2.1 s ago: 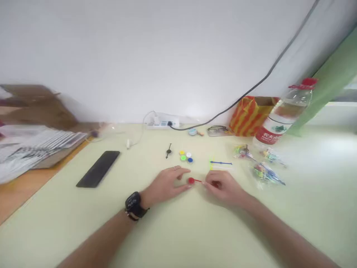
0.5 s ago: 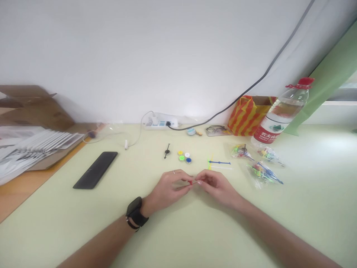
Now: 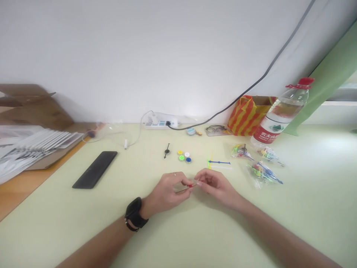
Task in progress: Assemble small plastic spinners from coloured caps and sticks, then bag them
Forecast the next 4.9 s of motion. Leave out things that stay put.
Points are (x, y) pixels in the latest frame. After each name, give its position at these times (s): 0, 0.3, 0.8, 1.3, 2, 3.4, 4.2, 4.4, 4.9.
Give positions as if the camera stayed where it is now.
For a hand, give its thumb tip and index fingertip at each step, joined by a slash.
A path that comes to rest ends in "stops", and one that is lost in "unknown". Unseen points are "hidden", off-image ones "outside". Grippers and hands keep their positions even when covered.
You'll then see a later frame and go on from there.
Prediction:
red cap: (191, 185) (193, 184) (192, 178) (192, 178) (194, 181) (159, 148) (168, 152) (168, 152) (170, 155)
red arrow stick: (189, 187) (192, 186) (195, 180) (194, 177) (194, 182) (160, 147) (170, 151) (168, 150) (173, 156)
left hand: (190, 189)/(191, 188) (195, 188)/(195, 188) (192, 180)/(190, 177) (192, 180)/(190, 178) (194, 183)/(193, 180) (162, 151)/(156, 152) (170, 155)/(166, 151) (169, 155)/(168, 151) (172, 157)/(173, 155)
right hand: (198, 182)/(197, 183) (200, 179)/(198, 173) (205, 181)/(215, 153) (210, 173)/(220, 196) (196, 183)/(197, 182) (214, 162)/(217, 183) (204, 173)/(204, 179) (201, 178)/(198, 177) (198, 185)/(192, 176)

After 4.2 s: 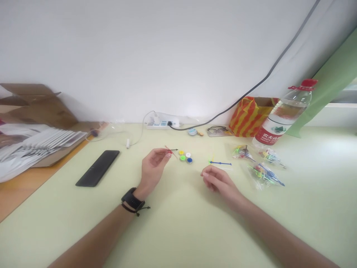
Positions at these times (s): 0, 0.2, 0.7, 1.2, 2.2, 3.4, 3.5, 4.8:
red cap: (169, 152) (169, 152) (171, 155) (169, 156) (189, 182) (192, 176) (192, 176) (189, 171)
red arrow stick: (171, 151) (169, 150) (174, 156) (172, 159) (191, 184) (194, 176) (194, 176) (192, 172)
black spinner: (170, 150) (170, 150) (170, 150) (172, 150) (189, 176) (193, 180) stops
left hand: (171, 155)/(167, 151) (170, 154)/(169, 151) (173, 157)/(173, 155) (171, 158)/(173, 158) (190, 183)/(194, 183) (191, 177)/(190, 174) (191, 176)/(190, 173) (189, 173)/(188, 170)
right hand: (204, 174)/(205, 179) (202, 178)/(199, 177) (198, 185)/(193, 176) (197, 187)/(192, 180) (201, 182)/(195, 178) (203, 180)/(208, 152) (206, 176)/(203, 174) (207, 174)/(216, 199)

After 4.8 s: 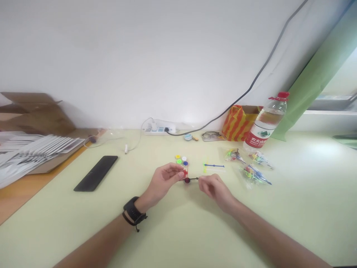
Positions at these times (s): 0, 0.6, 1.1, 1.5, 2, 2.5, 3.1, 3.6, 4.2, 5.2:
red cap: (185, 173) (177, 168) (178, 167) (177, 165) (181, 170) (183, 170) (183, 170) (178, 167) (174, 160) (180, 188)
red arrow stick: (187, 173) (179, 169) (179, 167) (178, 167) (182, 169) (185, 171) (185, 173) (181, 170) (176, 161) (179, 190)
left hand: (185, 174)/(184, 171) (178, 168)/(175, 168) (177, 166)/(176, 165) (176, 164)/(177, 163) (180, 170)/(182, 167) (183, 174)/(182, 168) (183, 173)/(181, 169) (179, 169)/(177, 166) (167, 159)/(174, 158) (189, 190)/(195, 186)
right hand: (201, 175)/(209, 197) (205, 170)/(208, 186) (199, 176)/(197, 179) (192, 193)/(185, 189) (196, 187)/(188, 189) (197, 180)/(193, 166) (209, 165)/(219, 191) (215, 160)/(212, 181) (203, 169)/(207, 179) (197, 185)/(193, 188)

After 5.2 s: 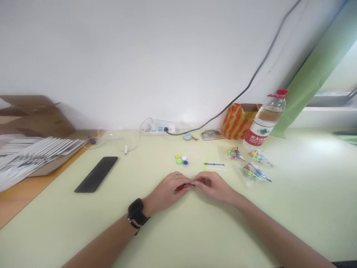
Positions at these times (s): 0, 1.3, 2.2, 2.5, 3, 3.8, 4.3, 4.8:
red cap: (180, 188) (158, 171) (159, 164) (165, 160) (164, 159) (162, 158) stops
red arrow stick: (180, 189) (159, 175) (159, 162) (165, 158) (165, 155) (162, 157) stops
black spinner: (187, 185) (169, 164) (169, 164) (169, 164) (169, 162) (167, 159) stops
blue arrow stick: (214, 164) (214, 164) (209, 163) (201, 166) (197, 167) (195, 168) (194, 167) (195, 178)
blue cap: (185, 162) (185, 162) (185, 162) (185, 162) (185, 162) (185, 162) (185, 163) (184, 177)
left hand: (190, 189)/(196, 185) (160, 160)/(158, 164) (158, 159)/(160, 161) (168, 163)/(168, 162) (171, 169)/(172, 160) (163, 161)/(165, 158) (181, 179)/(181, 182) (184, 180)/(187, 173)
right hand: (197, 184)/(194, 187) (218, 163)/(216, 166) (211, 166)/(205, 167) (209, 171)/(201, 171) (200, 177)/(193, 169) (199, 178)/(195, 174) (197, 178)/(192, 172) (196, 180)/(200, 186)

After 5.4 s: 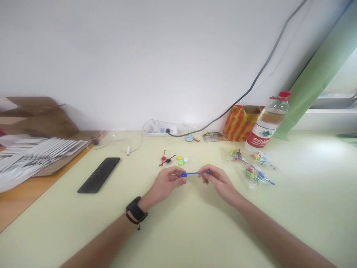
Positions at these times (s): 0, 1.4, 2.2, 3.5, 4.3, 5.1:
blue arrow stick: (196, 173) (187, 184) (192, 180) (184, 171) (177, 160) (173, 157)
blue cap: (184, 175) (189, 183) (190, 179) (183, 170) (174, 161) (172, 159)
left hand: (188, 180)/(187, 175) (193, 186)/(192, 183) (190, 180)/(191, 178) (182, 169)/(184, 166) (174, 162)/(176, 159) (171, 160)/(172, 160)
right hand: (204, 173)/(200, 175) (197, 180)/(196, 180) (200, 180)/(200, 159) (200, 180)/(202, 186) (204, 178)/(202, 172) (204, 171)/(202, 174)

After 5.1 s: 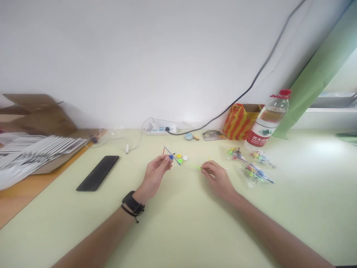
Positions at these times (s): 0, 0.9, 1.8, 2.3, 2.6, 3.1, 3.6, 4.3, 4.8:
blue arrow stick: (172, 156) (169, 156) (171, 158) (176, 166) (172, 164) (172, 164) (170, 161) stops
blue cap: (171, 157) (168, 157) (171, 160) (175, 166) (173, 166) (171, 163) stops
green arrow stick: (202, 169) (194, 167) (192, 167) (198, 170) (198, 172) (198, 173) (197, 174) (190, 180) (187, 182)
green cap: (180, 161) (180, 161) (180, 161) (186, 166) (187, 167) (189, 171) (189, 172) (186, 180) (189, 180)
left hand: (170, 158)/(171, 158) (167, 157)/(168, 157) (173, 161)/(169, 160) (174, 170)/(177, 166) (166, 169)/(173, 166) (177, 178)/(181, 172) (182, 179)/(187, 169) (187, 182)/(188, 180) (194, 187)/(195, 181)
right hand: (203, 170)/(201, 172) (200, 177)/(192, 170) (197, 181)/(192, 173) (202, 173)/(204, 180) (202, 174)/(207, 183) (203, 173)/(211, 183) (202, 174)/(212, 184) (197, 181)/(205, 194) (195, 183)/(198, 192)

